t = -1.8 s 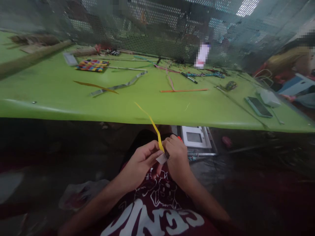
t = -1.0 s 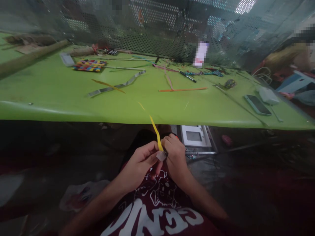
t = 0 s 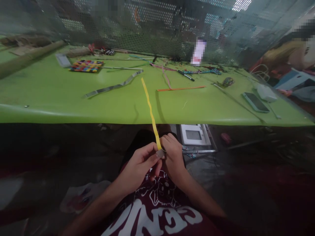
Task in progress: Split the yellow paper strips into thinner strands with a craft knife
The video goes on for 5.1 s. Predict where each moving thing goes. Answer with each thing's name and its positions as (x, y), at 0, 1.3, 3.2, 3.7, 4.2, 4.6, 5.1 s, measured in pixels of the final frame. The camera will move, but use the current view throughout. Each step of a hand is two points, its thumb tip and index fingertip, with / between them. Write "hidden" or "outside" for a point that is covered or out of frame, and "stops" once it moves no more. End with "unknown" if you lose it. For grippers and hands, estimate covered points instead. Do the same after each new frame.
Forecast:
yellow paper strip: (152, 114) (150, 109) hidden hidden (159, 129) (165, 135) (165, 135)
craft knife with orange handle: (166, 150) (170, 147) hidden (256, 67) (266, 43) (180, 112) (174, 113)

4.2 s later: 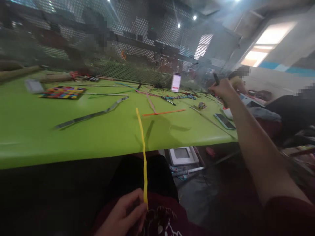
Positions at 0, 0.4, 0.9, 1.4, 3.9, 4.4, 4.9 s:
yellow paper strip: (145, 156) (151, 163) (151, 162) (149, 155) (117, 150) (115, 150) (113, 149)
craft knife with orange handle: (218, 83) (165, 135) (159, 136) (160, 133) hidden hidden (144, 184)
left hand: (149, 202)/(146, 214) (150, 205)/(149, 215) (142, 208)/(150, 208) (139, 197)/(136, 208) (130, 181)/(127, 193) (128, 181)/(127, 187) (128, 181)/(130, 183)
right hand: (206, 88)/(206, 90) (149, 133)/(152, 123) (150, 137)/(147, 134) (149, 137)/(144, 125) unknown

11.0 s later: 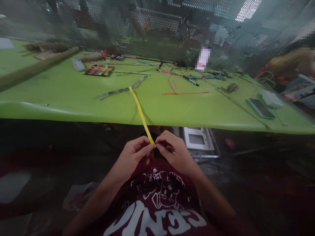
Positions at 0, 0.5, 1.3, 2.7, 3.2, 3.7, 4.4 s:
yellow paper strip: (142, 116) (148, 120) (174, 132) hidden hidden hidden (156, 110)
craft knife with orange handle: (168, 148) (168, 143) (191, 86) (253, 78) (251, 76) (274, 43) (169, 145)
left hand: (156, 145)/(154, 148) (159, 149)/(154, 155) (173, 176)/(165, 178) unknown
right hand: (159, 145)/(156, 147) (162, 141)/(162, 144) (183, 81)/(184, 80) (241, 81)/(245, 84) (245, 70)/(249, 74) (263, 42)/(264, 58) (163, 139)/(167, 146)

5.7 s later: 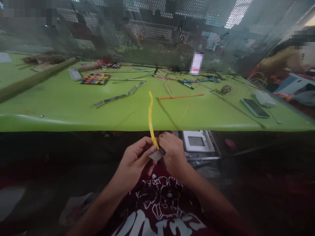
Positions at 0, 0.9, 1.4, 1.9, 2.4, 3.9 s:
yellow paper strip: (150, 120) (148, 121) (147, 118) (146, 118) (144, 117) (147, 121)
craft knife with orange handle: (163, 151) (161, 152) (161, 152) (160, 151) (161, 150) (169, 155)
right hand: (156, 143)/(158, 153) (156, 142)/(155, 151) (155, 142)/(153, 150) (155, 141)/(153, 149) (155, 144)/(158, 152) (162, 151)/(163, 154)

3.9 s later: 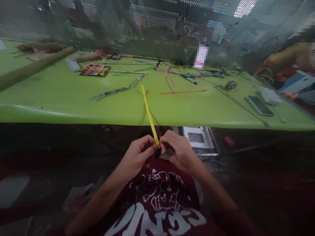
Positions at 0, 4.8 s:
craft knife with orange handle: (171, 151) (242, 83)
right hand: (164, 147)/(164, 149) (235, 82)/(237, 84)

